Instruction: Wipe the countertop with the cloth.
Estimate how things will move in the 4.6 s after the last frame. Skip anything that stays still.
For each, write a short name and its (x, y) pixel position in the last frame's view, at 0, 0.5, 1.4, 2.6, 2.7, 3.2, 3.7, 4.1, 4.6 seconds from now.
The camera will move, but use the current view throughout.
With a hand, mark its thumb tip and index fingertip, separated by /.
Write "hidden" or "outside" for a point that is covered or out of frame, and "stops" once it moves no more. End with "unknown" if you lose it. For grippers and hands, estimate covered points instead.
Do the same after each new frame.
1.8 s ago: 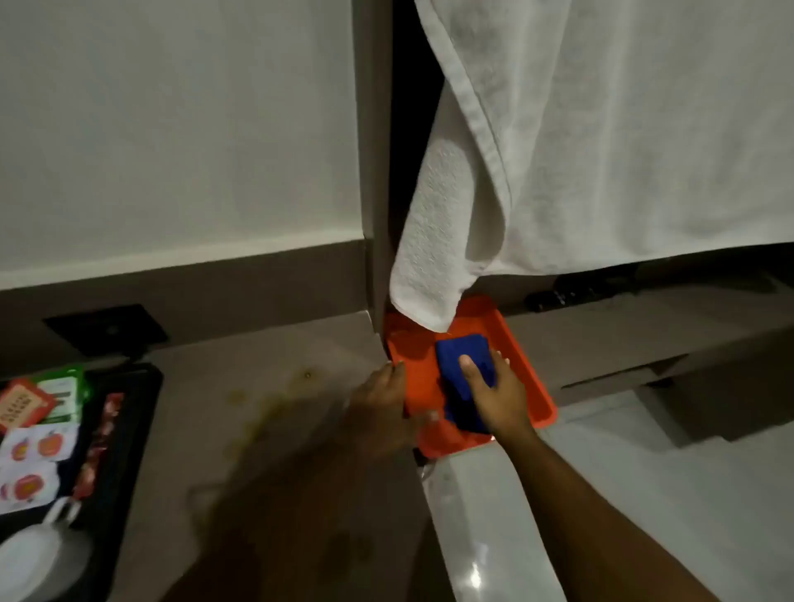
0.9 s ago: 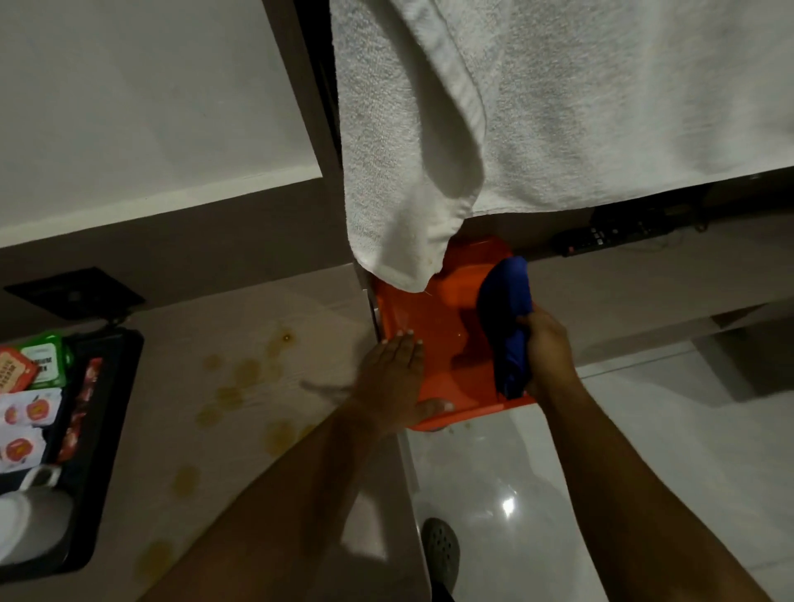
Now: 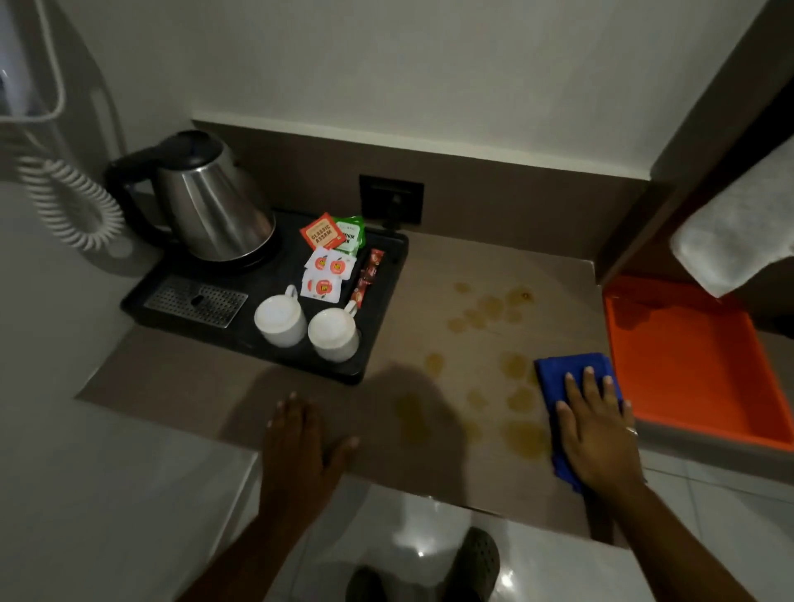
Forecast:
blue cloth: (579, 412) (583, 420) (546, 441) (547, 439) (555, 428) (537, 456) (500, 443) (494, 376) (536, 345)
left hand: (358, 433)/(315, 414) (331, 398)/(274, 377) (310, 384)/(251, 363) stops
right hand: (565, 401)/(574, 374) (558, 410)/(571, 379) (533, 448)/(535, 406) (528, 443)/(538, 403) (526, 413)/(556, 390) (521, 472)/(527, 423) (473, 460)/(476, 410) (468, 374)/(486, 341) (510, 341)/(531, 315)

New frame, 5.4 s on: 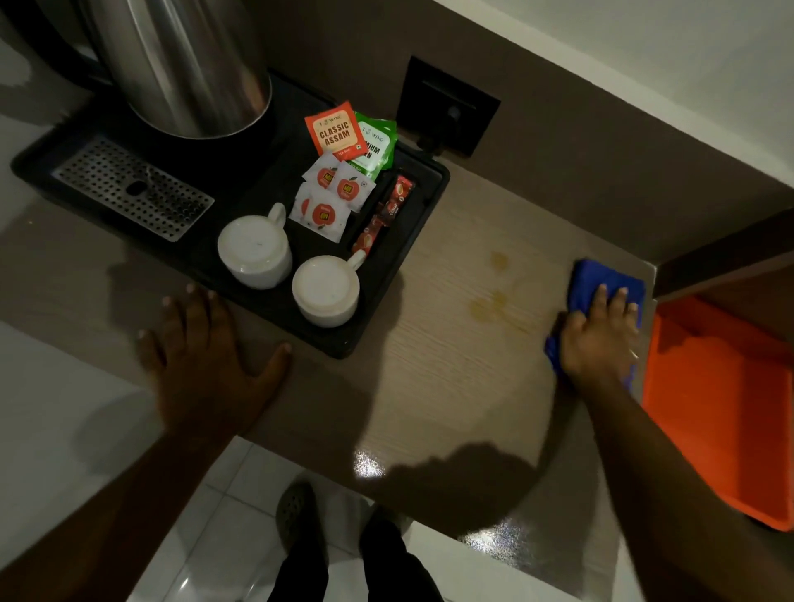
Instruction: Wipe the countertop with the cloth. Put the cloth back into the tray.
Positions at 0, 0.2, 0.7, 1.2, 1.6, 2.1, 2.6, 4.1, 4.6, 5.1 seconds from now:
blue cloth: (598, 320) (508, 288) (569, 274) (595, 278) (488, 293) (498, 263) (586, 333) (568, 513) (691, 561) outside
left hand: (284, 345)/(208, 298) (286, 344)/(207, 295) (288, 346)/(212, 298) (281, 345)/(206, 298) (283, 345)/(208, 300) (284, 342)/(207, 291) (282, 345)/(206, 295) (285, 353)/(210, 301) (506, 541)/(497, 414) (726, 464)/(699, 380)
right hand: (576, 311)/(606, 289) (480, 279)/(508, 251) (539, 254)/(578, 248) (578, 282)/(592, 250) (454, 299)/(469, 258) (465, 268)/(483, 232) (564, 328)/(587, 298) (552, 528)/(570, 468) (722, 591)/outside outside

